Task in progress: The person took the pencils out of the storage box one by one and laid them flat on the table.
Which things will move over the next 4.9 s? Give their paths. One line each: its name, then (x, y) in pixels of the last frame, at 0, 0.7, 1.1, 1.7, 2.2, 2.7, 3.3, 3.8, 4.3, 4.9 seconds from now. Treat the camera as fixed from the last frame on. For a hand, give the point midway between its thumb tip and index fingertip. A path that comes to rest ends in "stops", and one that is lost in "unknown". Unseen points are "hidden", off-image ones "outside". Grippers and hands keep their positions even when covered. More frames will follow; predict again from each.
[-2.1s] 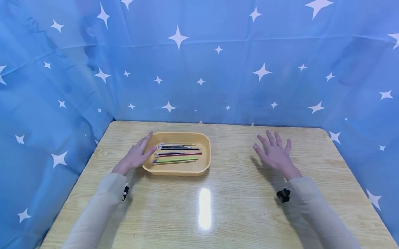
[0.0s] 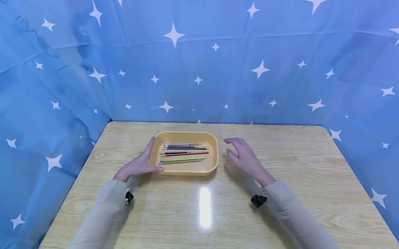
right hand: (231, 144) (212, 147) (203, 148) (193, 147) (187, 146) (184, 149) (182, 153) (184, 160) (182, 163) (181, 165)

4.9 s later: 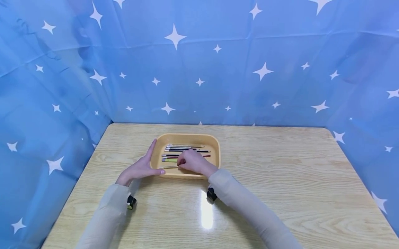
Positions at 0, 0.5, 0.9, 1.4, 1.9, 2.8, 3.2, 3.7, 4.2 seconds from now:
tan wooden pencil: (181, 167) (181, 166) (179, 162) (179, 154) (187, 148) (223, 143) (237, 146) (255, 153) (274, 156)
right hand: (182, 168) (183, 167) (181, 163) (181, 157) (190, 149) (226, 142) (241, 147) (260, 153) (280, 156)

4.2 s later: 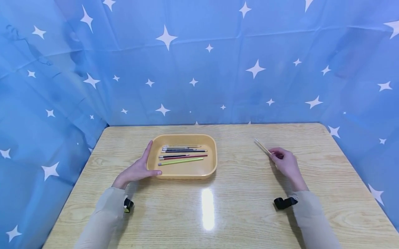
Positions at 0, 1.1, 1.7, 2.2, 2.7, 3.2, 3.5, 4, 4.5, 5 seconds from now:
tan wooden pencil: (270, 154) (290, 158) (291, 160) stops
right hand: (276, 153) (296, 159) (298, 157) (283, 153) (265, 154) (245, 152) (237, 149) (219, 148) (202, 155) (194, 158)

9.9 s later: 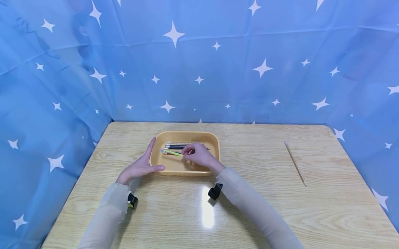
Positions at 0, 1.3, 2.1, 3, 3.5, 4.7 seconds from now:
lime green pencil: (183, 156) (197, 144) (219, 143) (245, 151) (258, 153) (283, 158)
right hand: (187, 156) (203, 144) (224, 143) (250, 149) (264, 151) (289, 155)

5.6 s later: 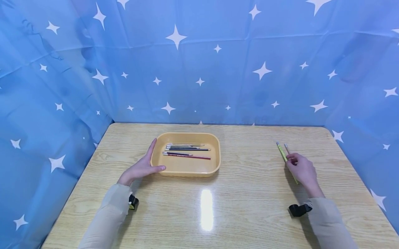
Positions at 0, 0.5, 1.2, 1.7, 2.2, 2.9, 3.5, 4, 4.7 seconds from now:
right hand: (293, 160) (293, 160) (291, 158) (280, 158) (263, 156) (242, 151) (225, 144) (213, 144) (199, 152)

